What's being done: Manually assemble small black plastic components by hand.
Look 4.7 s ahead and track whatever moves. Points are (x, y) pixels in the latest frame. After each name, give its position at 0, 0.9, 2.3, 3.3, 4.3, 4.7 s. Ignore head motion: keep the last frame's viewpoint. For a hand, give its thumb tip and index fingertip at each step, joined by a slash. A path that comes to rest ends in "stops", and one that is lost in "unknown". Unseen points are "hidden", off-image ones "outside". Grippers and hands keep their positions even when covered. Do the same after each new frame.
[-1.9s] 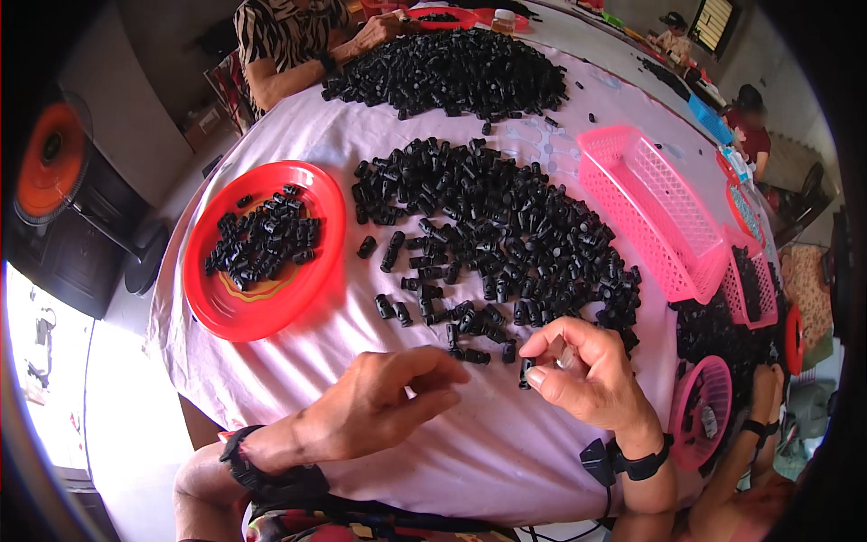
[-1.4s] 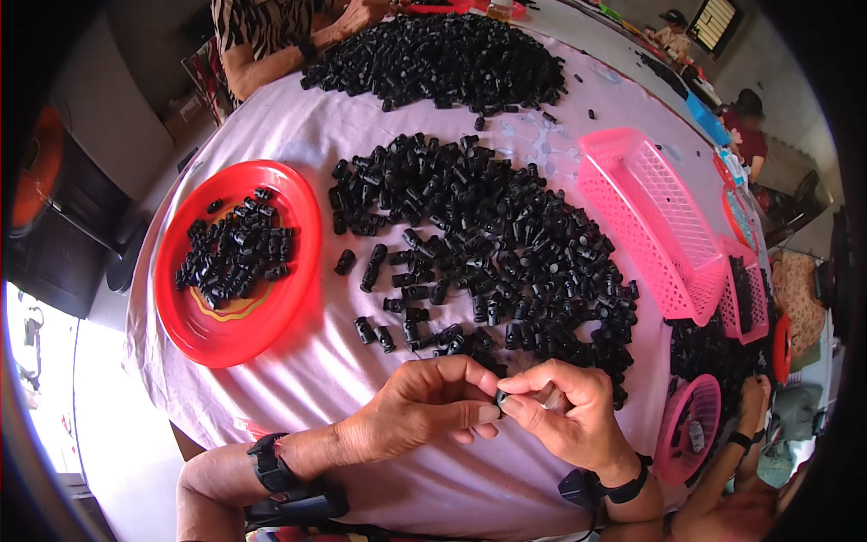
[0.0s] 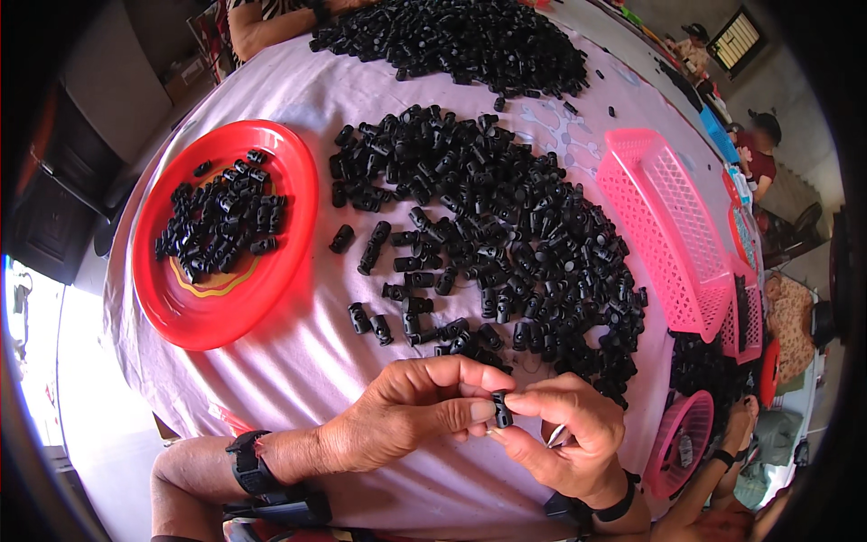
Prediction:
small blade with white handle: (557, 435) (534, 426) (529, 421) (527, 423) stops
left hand: (485, 409)/(508, 385) (483, 411)/(510, 390) (489, 418)/(523, 394) (491, 425)/(525, 400) (483, 424)/(518, 400) (482, 426)/(517, 402)
right hand: (500, 428)/(513, 398) (482, 440)/(519, 422) (475, 441)/(542, 426) (471, 444)/(544, 428) (471, 450)/(535, 425) (465, 453)/(530, 427)

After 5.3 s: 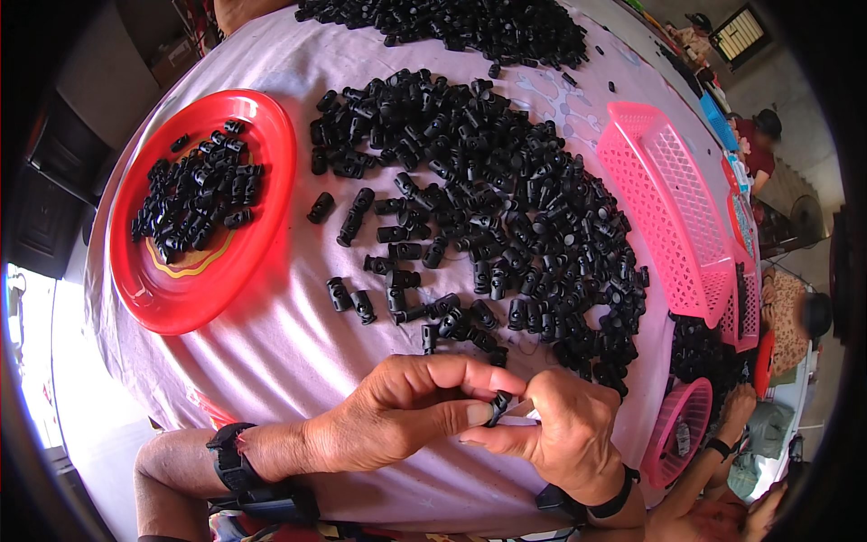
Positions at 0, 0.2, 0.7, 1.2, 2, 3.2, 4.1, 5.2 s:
small blade with white handle: (524, 411) (524, 411) (517, 415) (549, 424) (556, 428) (531, 411) (528, 414) (522, 411)
left hand: (479, 415)/(516, 385) (480, 416)/(517, 388) (485, 417)/(516, 391) (474, 388)/(498, 368) (481, 411)/(508, 385) unknown
right hand: (462, 434)/(541, 414) (462, 433)/(543, 413) (463, 432)/(535, 415) (494, 411)/(520, 392) (500, 420)/(505, 386) (467, 444)/(533, 404) (463, 437)/(545, 417) (463, 432)/(537, 412)

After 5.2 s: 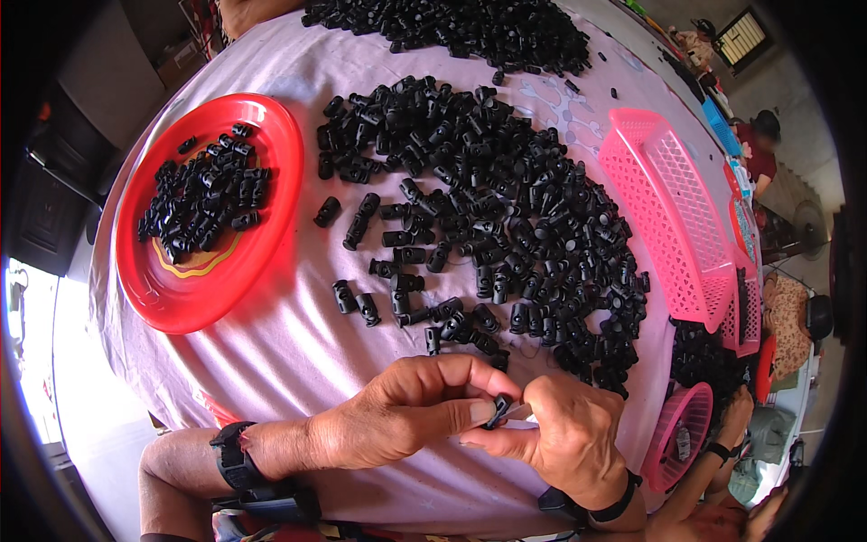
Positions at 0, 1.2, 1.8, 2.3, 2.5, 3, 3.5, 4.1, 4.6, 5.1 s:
black plastic cord lock: (497, 412) (496, 405) (494, 405) (495, 400) (494, 400) (497, 403) (501, 427) outside outside outside
small blade with white handle: (523, 413) (547, 441) (549, 438) (539, 443) (544, 439) (549, 435) (557, 460) outside outside outside
left hand: (487, 412)/(517, 395) (482, 408)/(511, 392) (482, 395)/(508, 383) (486, 415)/(514, 389) (482, 416)/(517, 385) unknown
right hand: (464, 433)/(538, 415) (477, 433)/(524, 390) (481, 432)/(516, 375) (489, 422)/(505, 378) (491, 421)/(506, 374) (489, 424)/(508, 373) (487, 445)/(511, 401) outside outside outside

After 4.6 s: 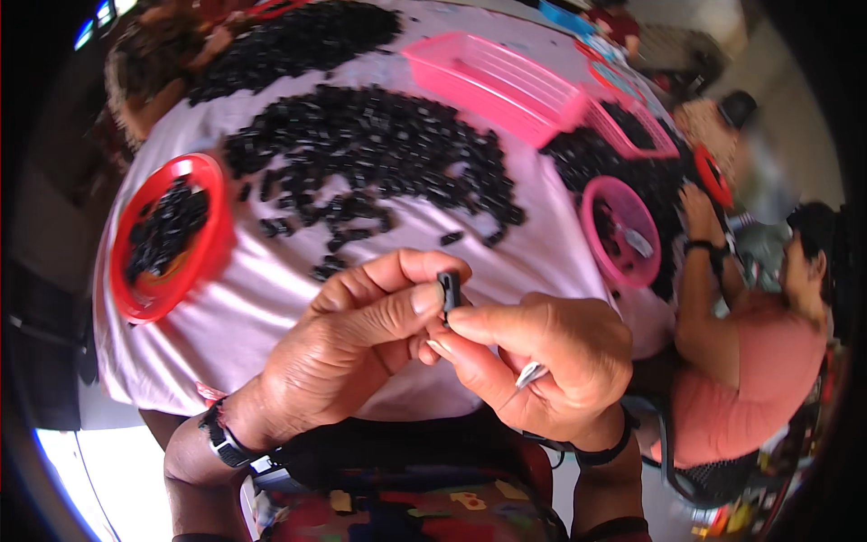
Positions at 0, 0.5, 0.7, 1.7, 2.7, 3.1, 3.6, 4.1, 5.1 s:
black plastic cord lock: (450, 294) (433, 324) (428, 300) (364, 291) (306, 97) (271, 125) (253, 155) (220, 187) (218, 211)
small blade with white handle: (530, 374) (579, 407) (620, 384) hidden hidden hidden hidden hidden hidden
left hand: (429, 288)/(457, 269) (426, 330)/(439, 274) (418, 308)/(432, 253) (347, 292)/(363, 260) (311, 166)/(354, 129) (277, 170)/(314, 139) (256, 171)/(294, 140) (208, 203)/(246, 164) (201, 236)/(241, 183)
right hand: (465, 341)/(465, 322) (543, 386)/(566, 371) (581, 373)/(595, 362) (496, 379)/(513, 349) (504, 381)/(524, 358) (488, 384)/(508, 362) (480, 376)/(500, 357) (474, 369)/(492, 351) (467, 349)/(482, 338)

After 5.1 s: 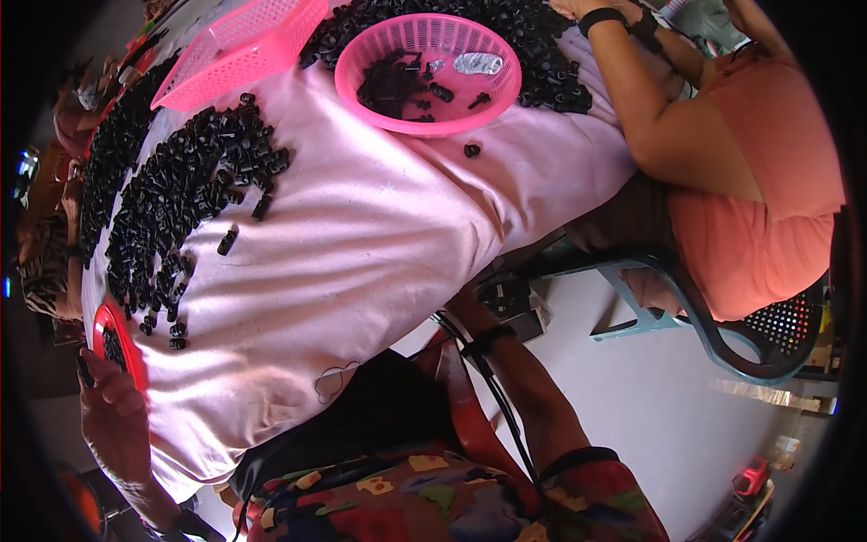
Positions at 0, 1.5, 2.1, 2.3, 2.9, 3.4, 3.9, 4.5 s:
black plastic cord lock: (85, 371) (176, 412) (201, 446) (204, 441) (198, 447) (201, 437) hidden hidden
small blade with white handle: hidden hidden (202, 438) (214, 437) (208, 438) (216, 430) (214, 402) (235, 363)
left hand: (88, 393)/(85, 343) (163, 419)/(171, 389) (190, 447)/(196, 423) (195, 445)/(199, 418) (186, 446)/(189, 420) (189, 438)/(197, 415) (107, 385)/(110, 369) (199, 339)/(187, 320)
right hand: (416, 288)/(428, 266) (489, 342)/(498, 332) (219, 479)/(204, 431) (224, 471)/(212, 428) (215, 471)/(215, 429) (220, 460)/(221, 422) (200, 412)/(217, 397) (217, 378)/(234, 357)

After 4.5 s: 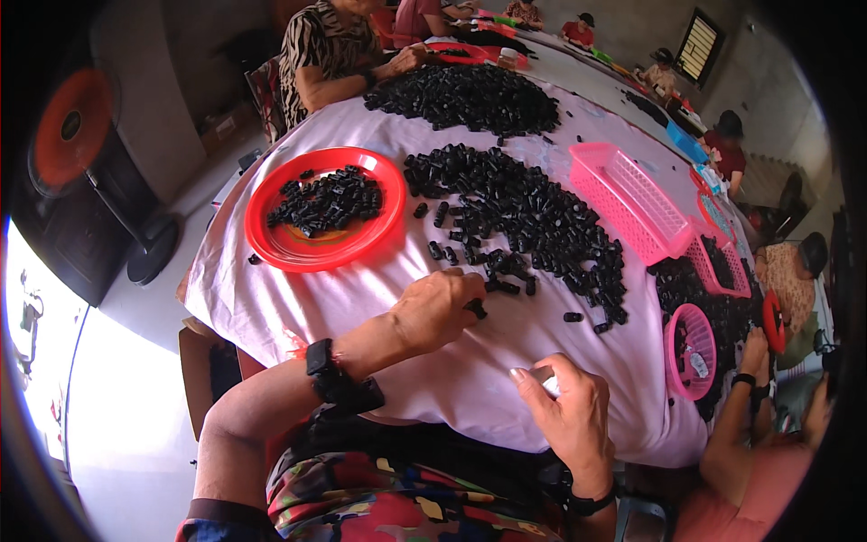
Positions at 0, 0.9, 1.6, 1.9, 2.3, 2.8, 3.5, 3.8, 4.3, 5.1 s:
small blade with white handle: (549, 385) (436, 431) (541, 414) (543, 411) (539, 414) (540, 405) (561, 388) (550, 401) (534, 403) (531, 401)
black plastic cord lock: (469, 305) hidden (501, 392) stops
left hand: (468, 315)/(476, 295) (355, 310)/(351, 297) (491, 392)/(520, 368) (491, 390)/(512, 382) (489, 391)/(511, 383) (489, 376)/(505, 376) (491, 385)/(516, 380) (487, 386)/(512, 380) (492, 393)/(511, 389) (492, 392)/(515, 386)
right hand: (518, 375)/(538, 378) (432, 434)/(433, 419) (486, 403)/(511, 365) (493, 412)/(500, 363) (489, 408)/(503, 359) (497, 405)/(500, 359) (517, 386)/(522, 364) (495, 405)/(534, 391) (477, 418)/(531, 402) (473, 415)/(536, 399)

